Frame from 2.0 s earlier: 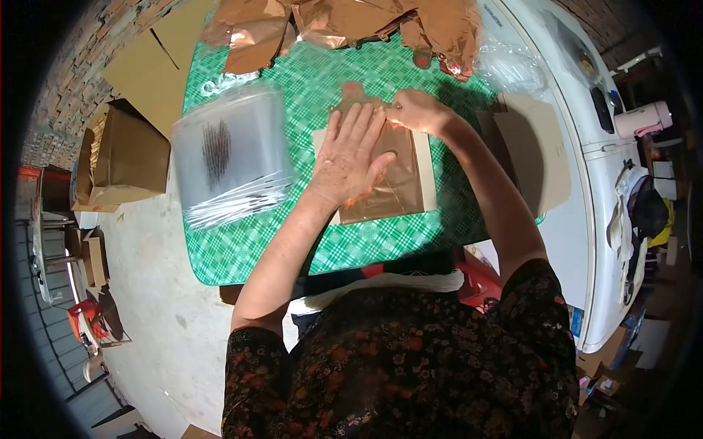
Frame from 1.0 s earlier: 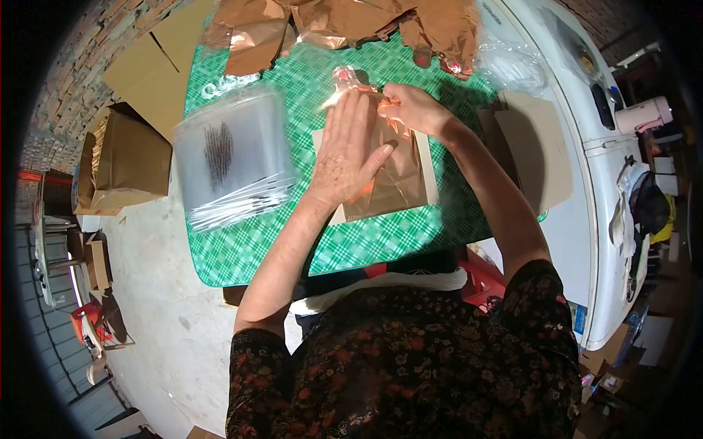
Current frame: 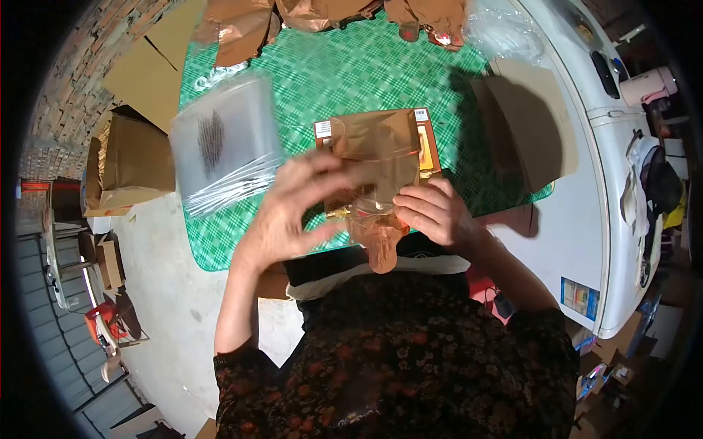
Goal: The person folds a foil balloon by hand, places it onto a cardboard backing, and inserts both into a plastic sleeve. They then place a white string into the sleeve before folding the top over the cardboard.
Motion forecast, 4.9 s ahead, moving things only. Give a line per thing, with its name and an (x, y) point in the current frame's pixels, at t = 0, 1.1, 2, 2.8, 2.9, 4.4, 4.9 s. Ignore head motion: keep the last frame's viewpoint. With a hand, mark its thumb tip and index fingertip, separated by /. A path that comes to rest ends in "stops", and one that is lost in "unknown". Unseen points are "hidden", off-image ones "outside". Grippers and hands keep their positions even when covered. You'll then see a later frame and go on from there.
rose-gold foil balloon: (377, 170) (382, 185) (384, 190) (389, 202) (389, 204) (382, 220) (378, 223)
cardboard backing card: (378, 162) (375, 160) (375, 160) (375, 169) (386, 178) (381, 137) (373, 147)
left hand: (344, 225)/(347, 180) (388, 164)/(405, 132) (387, 167)/(406, 135) (398, 176)/(415, 144) (399, 179)/(416, 146) (341, 171)/(355, 144) (362, 177)/(376, 159)
right hand: (409, 222)/(404, 212) (406, 218)/(407, 214) (413, 218)/(413, 174) (425, 231)/(429, 179) (430, 227)/(430, 197) (419, 101)/(424, 95) (410, 235)/(398, 204)

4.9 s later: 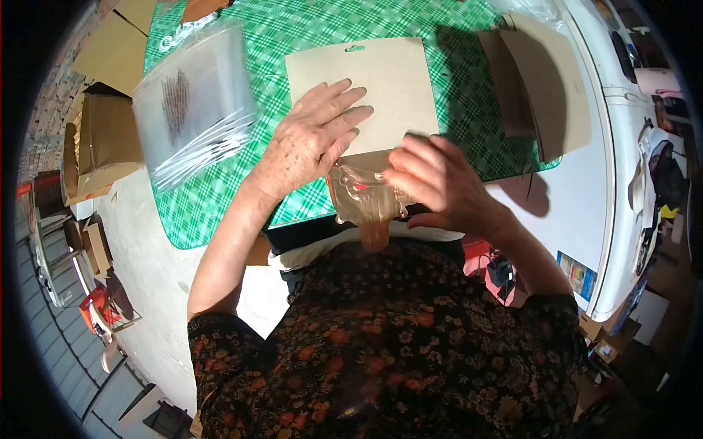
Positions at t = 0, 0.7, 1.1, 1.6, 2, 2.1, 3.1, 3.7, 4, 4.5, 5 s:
rose-gold foil balloon: (369, 189) (364, 171) (362, 109) (365, 108) (371, 108) (371, 109) (374, 120) (379, 115) (380, 113) (379, 106) (371, 101)
left hand: (349, 133)/(367, 112) (351, 119)/(361, 102) (343, 115)/(336, 67) (337, 121)/(328, 78) (355, 118)/(355, 76) (355, 118)/(352, 77) (360, 105)/(349, 106) (361, 92)/(355, 90) stops
right hand: (406, 201)/(393, 166) (402, 172)/(396, 158) (395, 112)/(407, 122) (391, 104)/(401, 110) (394, 107)/(402, 108) (394, 108)/(401, 110) (397, 109)/(392, 109) (402, 105)/(401, 100) (404, 102)/(405, 95) (419, 100)/(429, 77) (358, 181)/(374, 114)

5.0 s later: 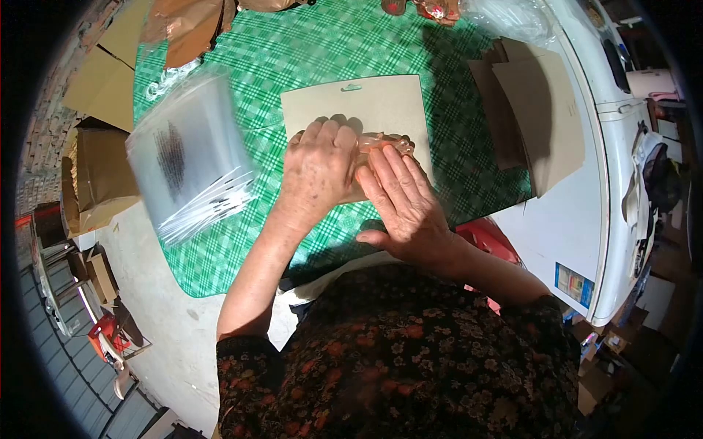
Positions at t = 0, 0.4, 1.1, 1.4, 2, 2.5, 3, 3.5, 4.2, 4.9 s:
rose-gold foil balloon: (366, 162) (360, 160) (352, 175) (351, 177) (363, 168) (364, 179) (378, 165) (379, 168) (364, 157) (356, 164)
cardboard backing card: (357, 134) (357, 134) (357, 134) (357, 134) (357, 134) (357, 134) (357, 134) (356, 135) (400, 48) (400, 48)
left hand: (353, 148)/(346, 144) (350, 142)/(339, 142) (349, 138)/(342, 135) (352, 136)/(339, 136) (400, 211)/(383, 146) (391, 204)/(363, 139) (389, 199)/(367, 142) (388, 200)/(367, 144) (381, 194)/(362, 143) (357, 147)/(345, 102)
right hand: (359, 241)/(369, 168) (356, 236)/(357, 174) (348, 224)/(365, 152) (348, 225)/(362, 152) (355, 204)/(364, 148) (364, 211)/(369, 149) (405, 136)/(412, 87) (381, 81)/(386, 76) (384, 155)/(382, 114) (371, 220)/(375, 153)

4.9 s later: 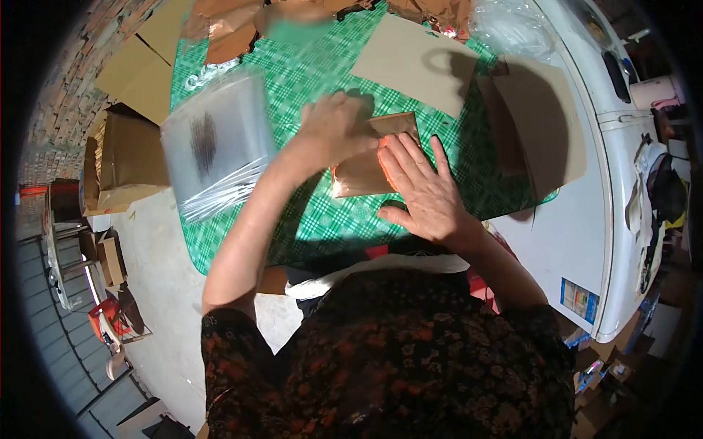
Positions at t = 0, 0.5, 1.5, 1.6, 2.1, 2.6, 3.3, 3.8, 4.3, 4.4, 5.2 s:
rose-gold foil balloon: (371, 160) (367, 160) (374, 154) (376, 153) (349, 176) (273, 256) (253, 261) (268, 265) (260, 264) (257, 266) (262, 270)
cardboard backing card: (415, 64) (415, 64) (415, 64) (415, 64) (409, 59) (381, 152) (389, 153) stops
white string bundle: hidden hidden hidden hidden hidden hidden (230, 42) (229, 62) (231, 61) (220, 54) (192, 40)
left hand: (373, 145)/(365, 107) (375, 146)/(367, 122) (371, 151)/(372, 130) (370, 150)/(372, 129) (331, 179)/(332, 166) (256, 260)/(247, 247) (239, 271)/(239, 255) (251, 273)/(248, 261) (251, 275)/(240, 268) stops
right hand: (381, 213)/(389, 152) (381, 214)/(383, 155) (346, 253)/(339, 199) (349, 252)/(339, 201) (409, 67)/(418, 40) (364, 157)/(356, 139) (230, 38)/(238, 38) (239, 55)/(230, 55) (231, 56)/(232, 56) (218, 51)/(222, 51) (190, 24)/(194, 27)

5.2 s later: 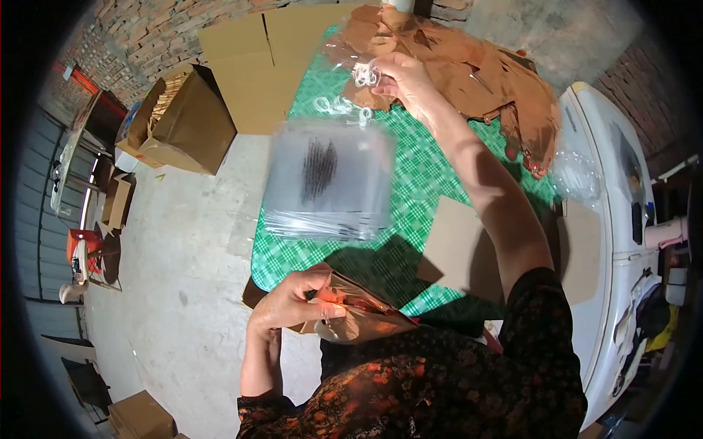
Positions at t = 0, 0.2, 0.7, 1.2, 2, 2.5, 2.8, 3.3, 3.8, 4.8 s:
rose-gold foil balloon: (358, 311) (364, 314) (384, 333) (392, 333) (404, 321) (408, 317) (408, 313) (443, 260) (493, 227) (478, 255)
white string bundle: (365, 75) (420, 66) (686, 156) (622, 234) (505, 242) (478, 253) (475, 251) (472, 259) (478, 258) hidden
left hand: (345, 315)/(330, 304) (350, 320)/(343, 304) (369, 335)/(359, 321) (376, 336)/(369, 320) (391, 325)/(382, 311) (394, 322)/(393, 304) (395, 318)/(394, 300) (425, 268)/(422, 258) (478, 229)/(483, 225) (469, 280)/(474, 273)
right hand: (373, 60)/(370, 63) (419, 50)/(412, 49) unknown

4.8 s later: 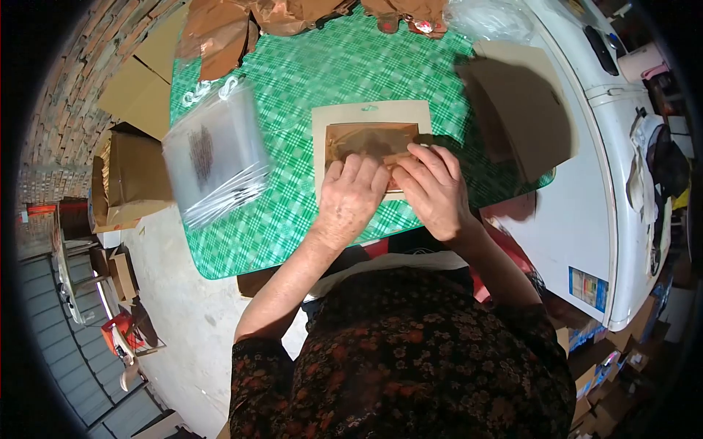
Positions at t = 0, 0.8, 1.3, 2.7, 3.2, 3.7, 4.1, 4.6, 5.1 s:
rose-gold foil balloon: (372, 151) (386, 148) (394, 151) (366, 162) (374, 157) (386, 158) (389, 157) (384, 155) (382, 158)
left hand: (380, 184)/(378, 174) (385, 152)/(387, 121) (390, 160)/(393, 123) (363, 163)/(355, 120) (373, 164)/(365, 123) (380, 169)/(372, 123) (398, 175)/(392, 128) (402, 179)/(401, 133) (406, 181)/(406, 134)
right hand: (405, 188)/(401, 169) (404, 187)/(400, 168) (395, 205)/(398, 153) (377, 189)/(399, 132) (388, 177)/(409, 124) (423, 186)/(437, 143) (416, 189)/(427, 143) (406, 195)/(424, 142) (416, 187)/(427, 139)

